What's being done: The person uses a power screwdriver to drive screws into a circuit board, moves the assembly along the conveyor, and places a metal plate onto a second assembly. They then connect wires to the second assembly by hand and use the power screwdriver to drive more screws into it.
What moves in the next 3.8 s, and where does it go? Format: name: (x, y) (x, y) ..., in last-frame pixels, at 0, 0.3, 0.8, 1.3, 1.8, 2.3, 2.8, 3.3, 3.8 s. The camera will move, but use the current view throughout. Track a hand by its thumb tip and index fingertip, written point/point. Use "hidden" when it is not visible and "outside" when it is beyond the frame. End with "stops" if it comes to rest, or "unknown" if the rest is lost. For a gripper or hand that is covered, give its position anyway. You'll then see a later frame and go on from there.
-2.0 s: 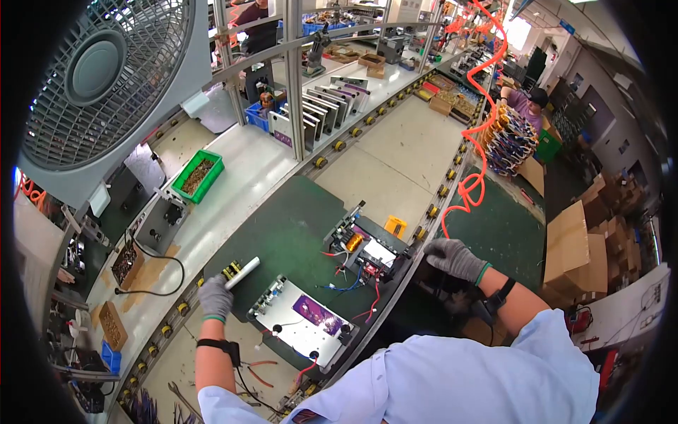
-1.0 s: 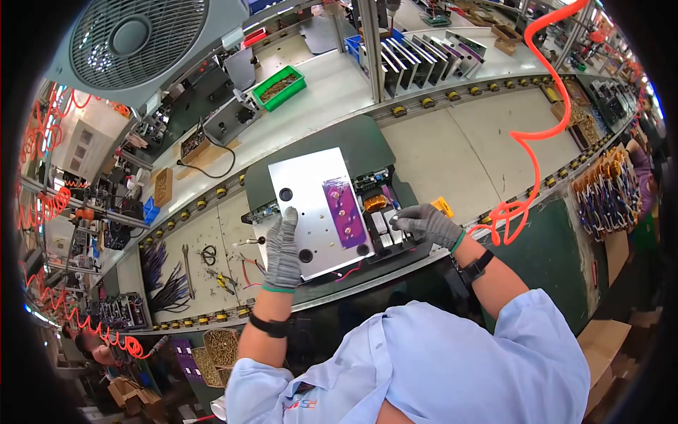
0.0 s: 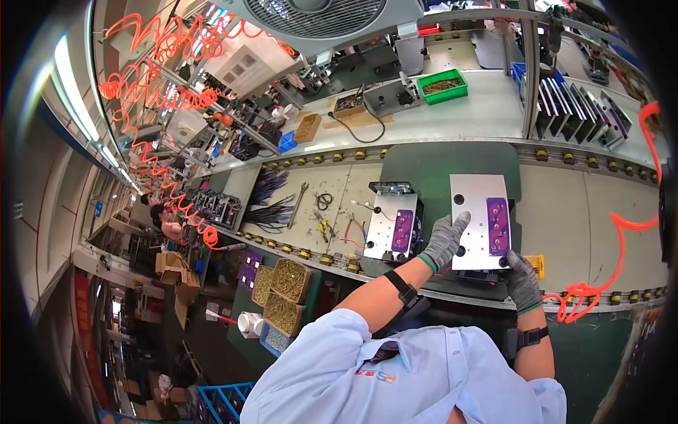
silver metal plate with purple circuit board: (480, 220) (481, 222) (482, 218) (482, 221) (485, 222) (481, 226) (482, 231) stops
left hand: (469, 214)/(468, 221) (468, 215)/(469, 218) (468, 208)/(469, 212) (470, 211)/(472, 217) (471, 211)/(472, 216) (463, 216)/(469, 223) (467, 222)/(469, 231) (471, 220)/(474, 230) (469, 227)/(471, 235)
right hand: (509, 257)/(501, 258) (511, 255)/(502, 251) (514, 252)/(499, 255) (515, 251)/(506, 248) (511, 256)/(506, 252) (514, 252)/(507, 251) (500, 267)/(499, 271) stops

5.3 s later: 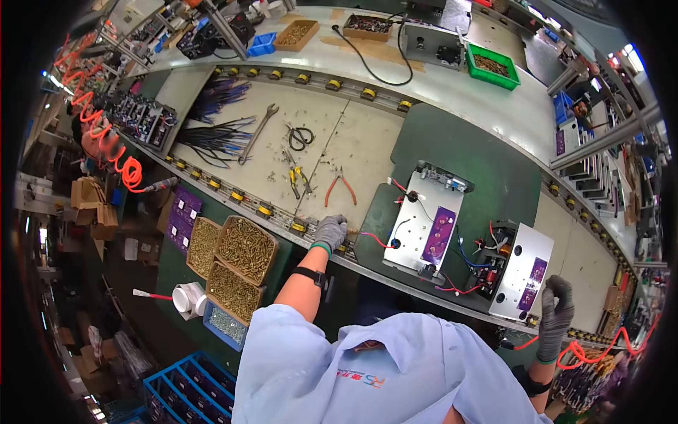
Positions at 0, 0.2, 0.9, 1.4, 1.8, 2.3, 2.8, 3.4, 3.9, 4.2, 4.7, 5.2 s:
silver metal plate with purple circuit board: (523, 272) (523, 272) (523, 272) (523, 275) (521, 274) (521, 273) (522, 275) (523, 276) (523, 278) (524, 279) (525, 278) (548, 307)
wooden-handled awl: hidden hidden (400, 240) (565, 352) (561, 351) (563, 349) (561, 346) (554, 332) (546, 321) (562, 332) (568, 341) (443, 301)
left hand: (344, 222)/(341, 219) (348, 224)/(349, 215) (399, 224)/(400, 226) (500, 303)/(488, 288) (510, 286)/(498, 290) (512, 291)/(503, 286) (513, 291)/(505, 286) (513, 292)/(506, 286) (513, 293)/(506, 285) (513, 293)/(506, 285) (511, 292)/(503, 284) (435, 293)/(445, 289)
right hand: (547, 292)/(552, 281) (523, 285)/(528, 274) (466, 313)/(483, 280) (565, 351)/(571, 346) (557, 348)/(564, 345) (556, 343)/(561, 341) (555, 341)/(561, 337) (546, 329)/(553, 327) (539, 319)/(546, 317) (553, 324)/(559, 323) (560, 333)/(568, 330) (468, 343)/(477, 318)

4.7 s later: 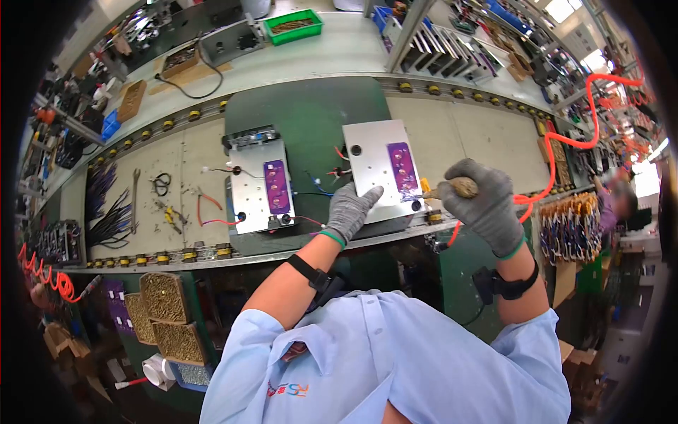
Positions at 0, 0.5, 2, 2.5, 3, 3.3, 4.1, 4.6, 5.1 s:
silver metal plate with purple circuit board: (382, 170) (365, 164) (396, 162) (400, 167) (396, 159) (391, 154) (391, 156) (397, 150) (397, 155)
wooden-handled awl: (458, 189) (263, 228) (226, 216) stops
left hand: (380, 191)/(371, 191) (236, 227)/(259, 221) (412, 220)/(412, 201) (375, 163)/(360, 168) (369, 155)/(361, 160) (367, 152)/(358, 156) (368, 154)/(363, 158) (419, 191)/(414, 184) (417, 198)/(414, 191)
right hand: (443, 188)/(452, 178) (303, 259)/(273, 225) (430, 198)/(422, 192) (426, 203)/(418, 195) (427, 199)/(415, 183) (434, 189)/(417, 181) (422, 188)/(413, 181) stops

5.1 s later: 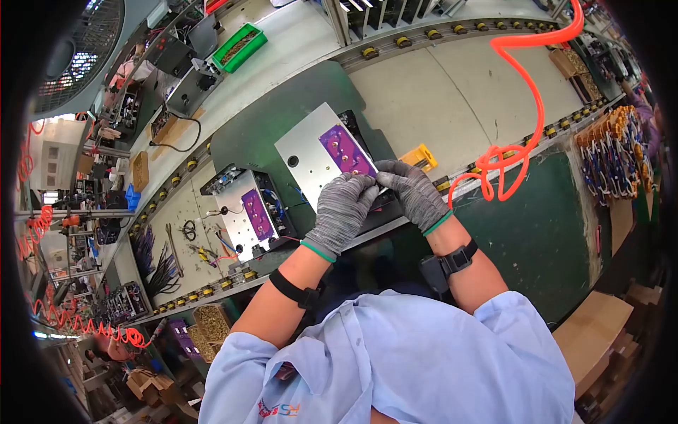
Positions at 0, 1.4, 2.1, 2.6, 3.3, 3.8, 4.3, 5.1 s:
left hand: (374, 191)/(370, 183) (374, 194)/(371, 184) (376, 192)/(374, 183) (363, 188)/(361, 192) (361, 182)/(362, 188) (364, 183)/(362, 185) (320, 184)/(323, 178) (319, 181)/(325, 176)
right hand: (380, 176)/(374, 167) (383, 182)/(376, 166) (381, 182)/(372, 168) (376, 183)/(372, 171) (379, 191)/(380, 180) (368, 193)/(375, 179) (367, 196)/(372, 183) (375, 187)/(379, 179)

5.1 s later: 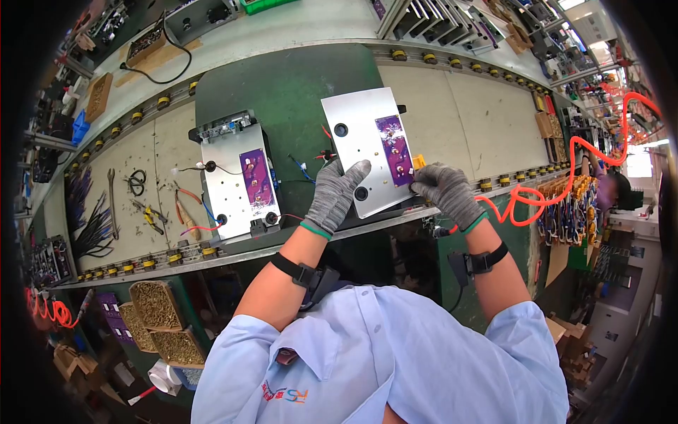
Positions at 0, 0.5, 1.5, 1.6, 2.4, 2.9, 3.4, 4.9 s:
silver metal plate with purple circuit board: (370, 151) (368, 152) (369, 150) (370, 150) (377, 150) (373, 151) (376, 152) (390, 158)
left hand: (367, 166)/(364, 161) (368, 165)/(365, 160) (369, 164)/(369, 160) (369, 164)/(370, 161) (369, 164)/(365, 155) (367, 162)/(361, 157) (369, 163)/(363, 158) (372, 183)/(367, 176)
right hand: (414, 187)/(418, 181) (412, 187)/(418, 184) (413, 189)/(418, 177) (411, 188)/(415, 172) (420, 179)/(410, 177) (415, 182)/(410, 181) (417, 185)/(410, 182) (430, 193)/(420, 189)

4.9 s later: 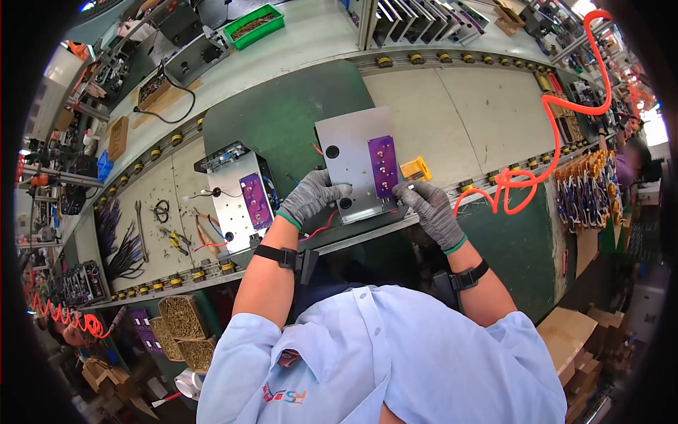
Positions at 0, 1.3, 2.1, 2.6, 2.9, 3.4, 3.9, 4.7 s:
silver metal plate with purple circuit board: (359, 164) (362, 180) (362, 179) (359, 177) (360, 175) (359, 176) (349, 163) (349, 163)
red wire: (322, 227) (322, 227) (322, 227) (322, 227) (324, 224) (327, 219) (330, 214) hidden
left hand: (351, 191)/(349, 185) (356, 109)/(349, 111) (358, 119)/(355, 120) (332, 118)/(325, 106) (345, 239)/(341, 212) (340, 233)/(333, 213) (319, 211)/(330, 214) (325, 201)/(329, 194)
right hand: (407, 192)/(400, 190) (366, 136)/(372, 148) (366, 133)/(373, 148) (380, 143)/(379, 152) (387, 180)/(388, 185) (398, 186)/(401, 184) (323, 201)/(323, 193) (309, 213)/(317, 196)

